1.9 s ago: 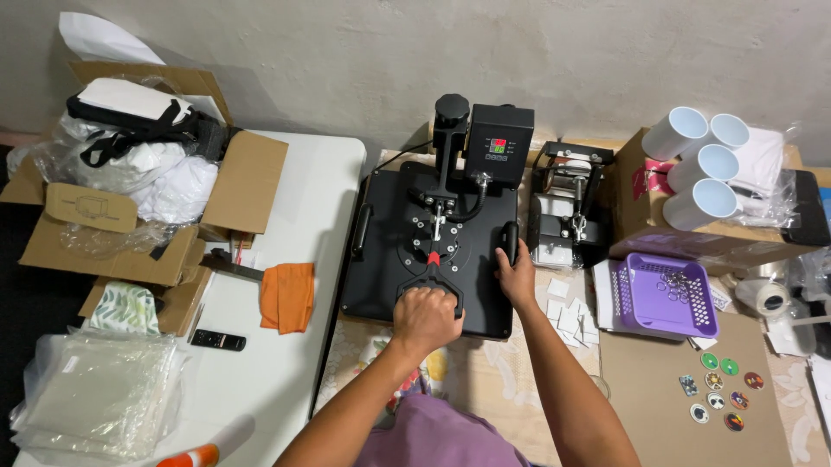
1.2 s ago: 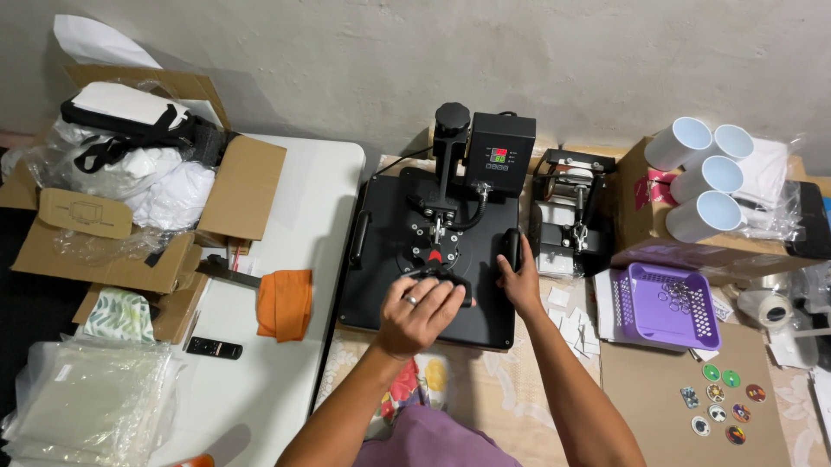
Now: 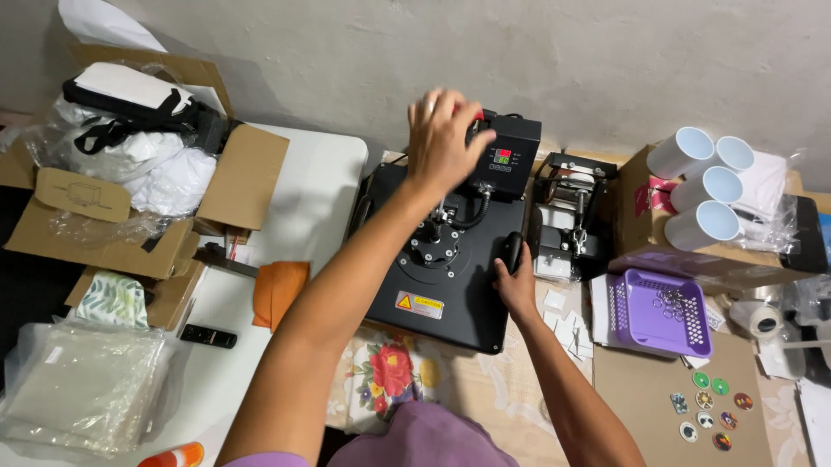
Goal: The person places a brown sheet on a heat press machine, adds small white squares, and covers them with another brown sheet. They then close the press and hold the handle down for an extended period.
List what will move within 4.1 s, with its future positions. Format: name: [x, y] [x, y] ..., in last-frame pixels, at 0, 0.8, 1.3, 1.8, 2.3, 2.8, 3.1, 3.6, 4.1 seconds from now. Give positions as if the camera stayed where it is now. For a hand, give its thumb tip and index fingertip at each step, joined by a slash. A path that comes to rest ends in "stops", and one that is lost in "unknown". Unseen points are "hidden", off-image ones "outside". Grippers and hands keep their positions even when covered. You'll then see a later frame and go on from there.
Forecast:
black swing-away heat press head with red-grip lever: [435, 253] [375, 197] [365, 168] stops
glossy brown protective sheet: hidden [431, 270] [428, 268] [428, 270] [436, 322] [415, 421] [419, 395] stops
left hand: [494, 133]/[477, 116] [366, 268]/[369, 252] [322, 224]/[315, 216] [342, 309]/[338, 304] [305, 357]/[302, 345] [309, 465]/[305, 460] [318, 446]/[314, 438] [365, 378]/[359, 364] [418, 280]/[424, 261]
right hand: [497, 258]/[523, 240] [428, 307]/[438, 285] [497, 330]/[503, 329] [500, 318]/[500, 318] [545, 394]/[541, 406] outside outside [474, 377]/[488, 362] [455, 291]/[465, 267]

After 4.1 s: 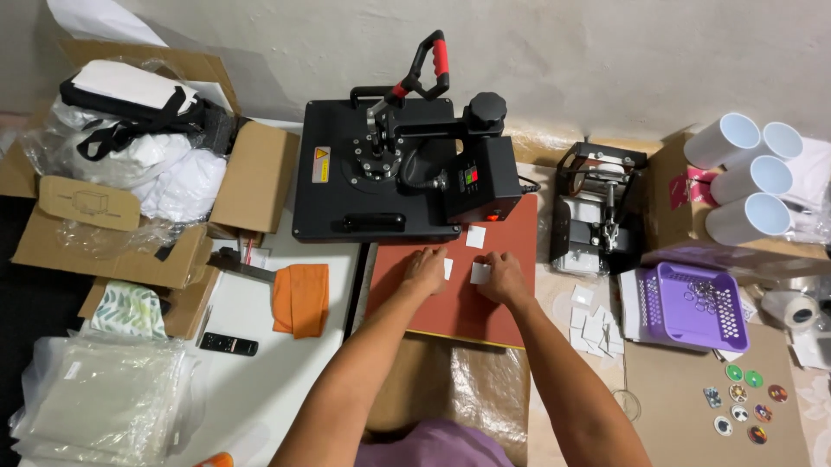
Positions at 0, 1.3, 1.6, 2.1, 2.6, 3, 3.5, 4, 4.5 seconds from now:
glossy brown protective sheet: [452, 396] [452, 396] [452, 396] [453, 385] [451, 390] [445, 408] [444, 337] [454, 277] [461, 263]
left hand: [439, 278]/[444, 257] [430, 384]/[431, 376] [414, 395]/[416, 393] [390, 390]/[368, 383] [386, 383]/[373, 374] [354, 415]/[360, 413] [363, 328]/[365, 325] [372, 290]/[371, 289] [368, 279]/[349, 271]
right hand: [478, 287]/[487, 262] [479, 242]/[478, 245] [482, 255]/[482, 253] [520, 411]/[534, 403] [523, 398]/[527, 407] [541, 423]/[545, 430] [536, 323]/[539, 327] [535, 269]/[536, 272] [535, 258]/[550, 250]

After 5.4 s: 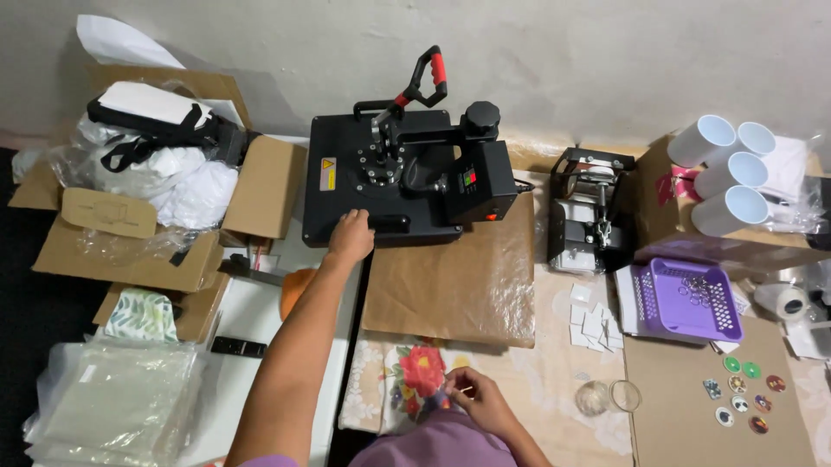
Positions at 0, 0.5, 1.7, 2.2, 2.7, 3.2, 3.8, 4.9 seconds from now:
black swing-away heat press head with red-grip lever: [384, 176] [400, 222] [458, 249] stops
left hand: [372, 229]/[366, 223] [444, 282]/[428, 263] [392, 264]/[372, 244] [396, 269]/[371, 244] [402, 262]/[377, 234] [508, 155]/[497, 97] [515, 119]/[496, 117] [516, 118]/[498, 118]
right hand: [446, 389]/[447, 387] [481, 321]/[487, 301] [531, 251]/[551, 225] [518, 200]/[526, 165] [513, 207]/[522, 172] [526, 254]/[550, 230] [523, 244]/[543, 224] [523, 246]/[544, 224]

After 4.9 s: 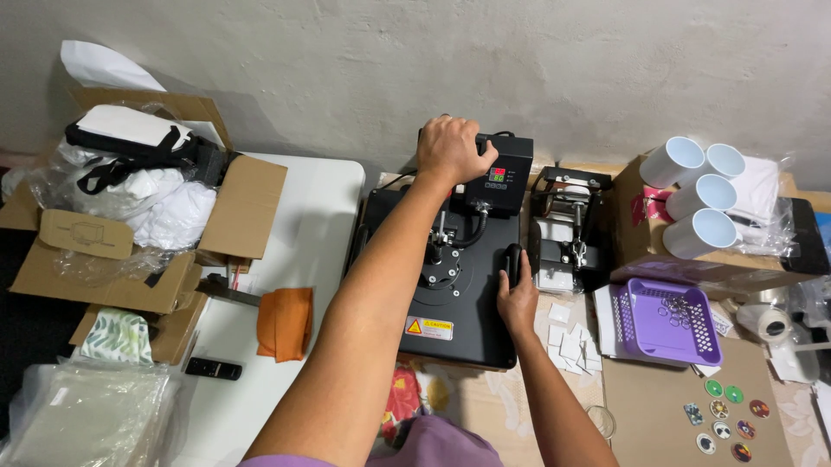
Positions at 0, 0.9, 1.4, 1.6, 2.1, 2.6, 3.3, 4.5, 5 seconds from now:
left hand: [489, 147]/[471, 146] [489, 147]/[471, 147] [490, 147]/[472, 146] [490, 147]/[472, 146] [488, 167]/[467, 159] [453, 351]/[444, 349] [450, 348]/[441, 357] [459, 345]/[447, 347] [457, 345]/[447, 347]

